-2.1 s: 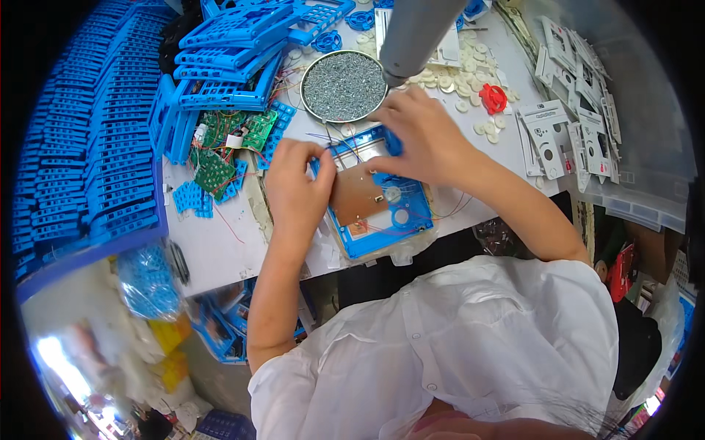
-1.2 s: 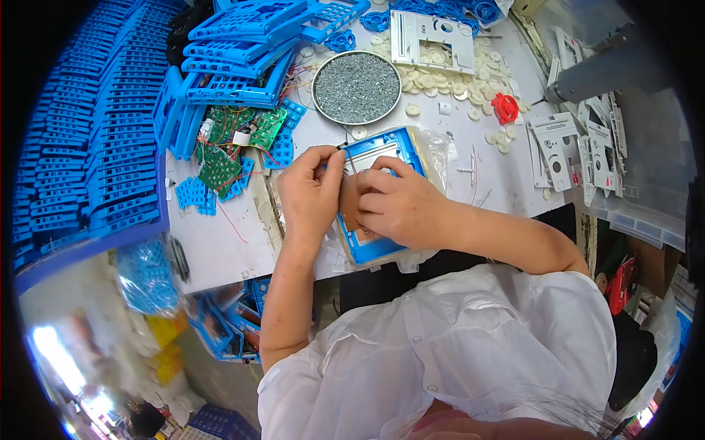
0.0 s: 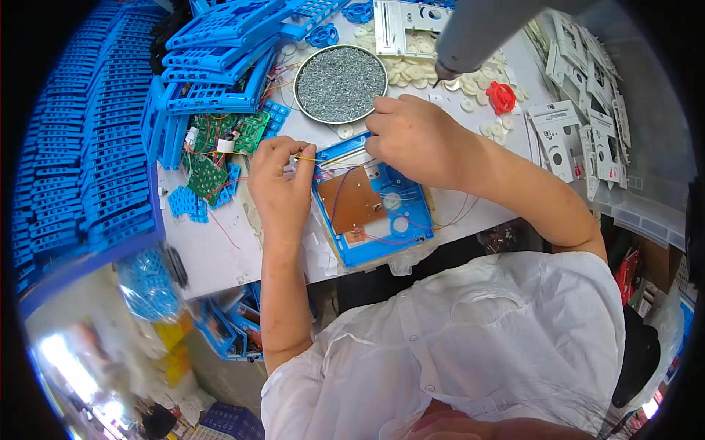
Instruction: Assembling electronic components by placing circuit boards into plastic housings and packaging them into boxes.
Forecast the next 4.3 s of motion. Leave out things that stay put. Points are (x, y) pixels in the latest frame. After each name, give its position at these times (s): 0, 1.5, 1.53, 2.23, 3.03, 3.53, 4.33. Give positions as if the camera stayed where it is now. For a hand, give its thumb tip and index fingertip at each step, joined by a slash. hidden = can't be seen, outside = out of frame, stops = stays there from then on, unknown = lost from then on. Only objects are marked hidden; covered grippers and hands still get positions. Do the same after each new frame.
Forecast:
left hand: (311, 151)/(306, 148) (354, 171)/(355, 162) (352, 170)/(355, 161) (363, 172)/(363, 168) (372, 184)/(372, 173) (362, 169)/(358, 166) (357, 168)/(355, 159)
right hand: (391, 155)/(392, 154) (380, 178)/(381, 167) (380, 178)/(381, 168) (390, 202)/(385, 178) (403, 193)/(398, 174) (396, 204)/(379, 181) (394, 205)/(374, 177)

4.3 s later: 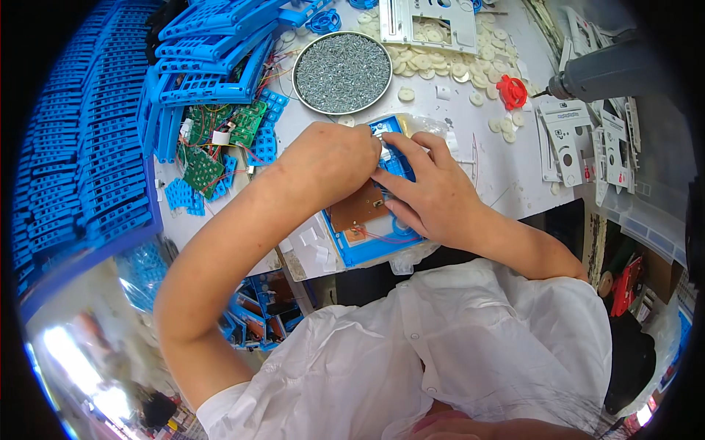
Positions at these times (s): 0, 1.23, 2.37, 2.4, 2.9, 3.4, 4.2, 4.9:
blue plastic housing with circuit board: (370, 200) (365, 192) (370, 199) (370, 199) (369, 202) (367, 194) (384, 189) (373, 193)
left hand: (358, 161)/(357, 152) (328, 186)/(303, 155) (330, 170)/(329, 162) (330, 170)/(329, 163) (339, 179)/(337, 172) (346, 188)/(345, 180) (366, 196)/(364, 187) (327, 168)/(328, 163)
right hand: (397, 201)/(376, 172) (391, 201)/(383, 171) (354, 163)/(341, 144) (358, 166)/(344, 145) (360, 181)/(333, 139) outside outside (393, 155)/(379, 134)

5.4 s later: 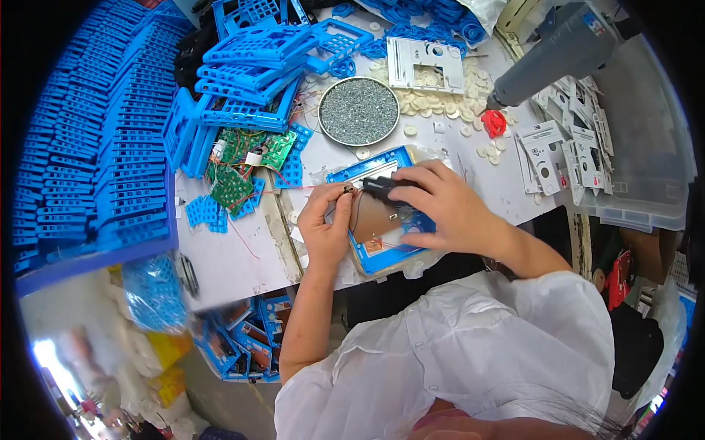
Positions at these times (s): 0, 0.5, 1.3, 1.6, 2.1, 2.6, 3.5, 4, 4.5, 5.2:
black plastic part: (386, 191) (394, 216) (375, 210) (380, 212) (388, 213) (379, 219) (374, 220) (369, 222) (369, 224) (380, 216)
left hand: (346, 195)/(347, 191) (345, 197)/(346, 190) (347, 208)/(350, 201) (350, 214)/(352, 209) (350, 218)/(348, 215) (357, 216)/(352, 214) (357, 205)/(352, 206) (358, 209)/(355, 209) (359, 212)/(358, 215) (364, 181)/(356, 188)
right hand: (410, 228)/(395, 191) (428, 215)/(405, 202) (405, 213)/(371, 185) (409, 217)/(372, 191) (410, 218)/(375, 196) (409, 215)/(376, 200) (406, 216)/(374, 203) (402, 216)/(382, 205) (403, 215)/(382, 205) (412, 216)/(370, 183)

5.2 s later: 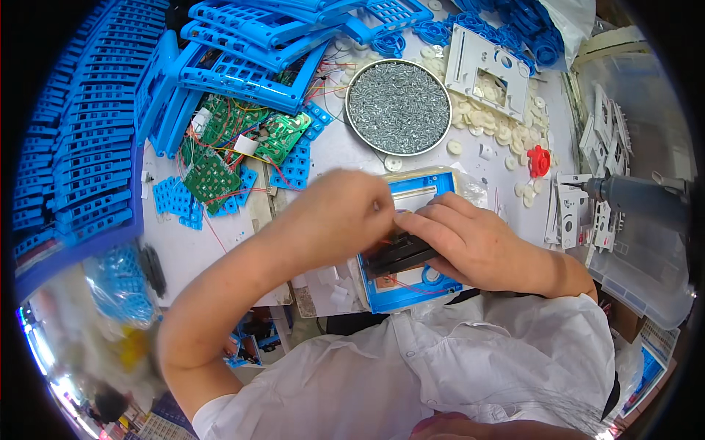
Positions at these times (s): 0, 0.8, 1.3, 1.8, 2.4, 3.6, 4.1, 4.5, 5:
black plastic part: (402, 253) (405, 244) (416, 243) (395, 250) (396, 249) (395, 209) (398, 202) (398, 201) (389, 196)
gray electric screwdriver: (650, 198) (636, 166) (603, 337) (582, 305) (557, 306) (629, 115) stops
left hand: (391, 206)/(377, 209) (412, 137)/(392, 132) (401, 271)/(405, 264) (395, 268)/(380, 243) (391, 268)/(383, 245) (386, 231)/(367, 202) (374, 248)/(372, 239) (381, 260)/(384, 250) (387, 258)/(391, 248)
right hand: (438, 258)/(403, 217) (610, 216)/(576, 114) (519, 395)/(535, 355) (482, 353)/(492, 294) (431, 328)/(444, 287) (433, 233)/(427, 219) (436, 220)/(412, 191) (438, 214)/(412, 185) (438, 208)/(407, 175)

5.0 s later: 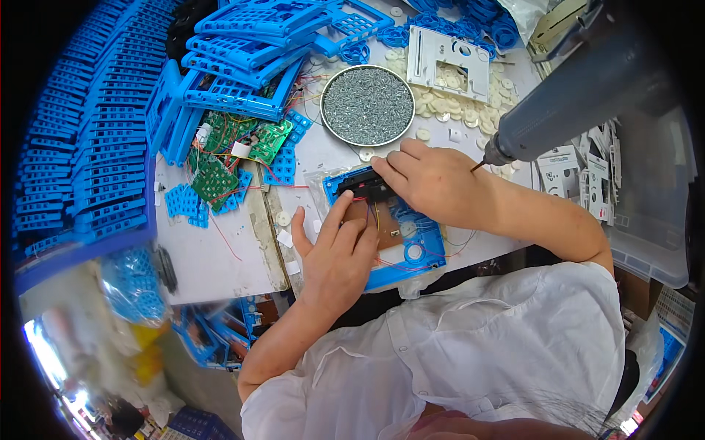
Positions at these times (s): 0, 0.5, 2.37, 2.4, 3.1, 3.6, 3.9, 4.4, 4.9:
black plastic part: (369, 185) (369, 184) (388, 176) (387, 176) (387, 182) (390, 175) (391, 171) (392, 172) (389, 180)
gray electric screwdriver: (573, 99) (573, 99) (572, 186) (571, 186) (491, 132) (567, 132) (589, 144) (582, 156) (531, 126)
left hand: (370, 240)/(372, 229) (362, 236)/(367, 224) (394, 200)/(390, 197) (394, 200)/(390, 196) (392, 193)/(383, 176) (408, 172)/(399, 168) (397, 180)/(385, 183) (392, 188)/(394, 184) (394, 192)/(382, 178)
right hand: (412, 190)/(379, 162) (404, 189)/(383, 164) (457, 221)/(459, 157) (454, 219)/(457, 156) (388, 154)/(401, 133) (458, 152)/(442, 99) (496, 156)/(475, 96) (483, 188)/(469, 125) (408, 150)/(414, 116)

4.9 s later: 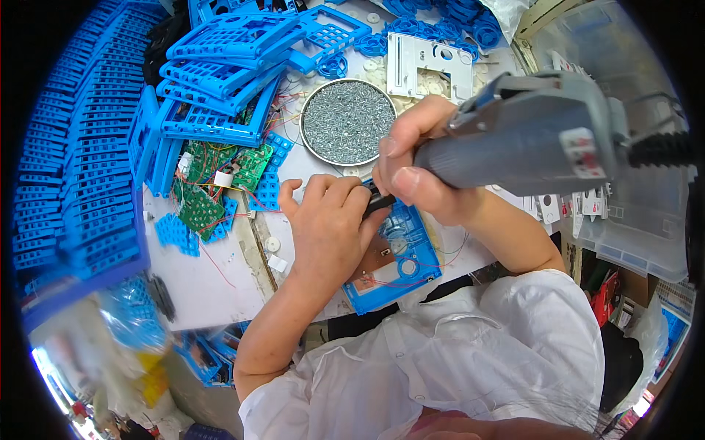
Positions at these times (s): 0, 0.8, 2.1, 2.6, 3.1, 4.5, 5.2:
blue plastic housing with circuit board: (383, 244) (382, 296) hidden hidden hidden hidden hidden
black plastic part: (374, 200) (350, 285) hidden hidden hidden hidden hidden
gray electric screwdriver: (518, 143) (558, 59) (602, 114) stops
small round blue plastic piece: hidden hidden hidden hidden (423, 254) (397, 238) (397, 243)
left hand: (380, 211)/(367, 199) (354, 302)/(332, 288) (235, 320)/(203, 309) (406, 241)/(422, 210) (354, 279)/(356, 259) (391, 291)/(395, 255) (362, 285)/(358, 247)
right hand: (388, 181)/(392, 142) (476, 62)/(467, 14) (559, 83)/(543, 60) (408, 22)/(406, 18) (446, 250)/(441, 241) (552, 112)/(550, 96) (531, 237)/(528, 225)

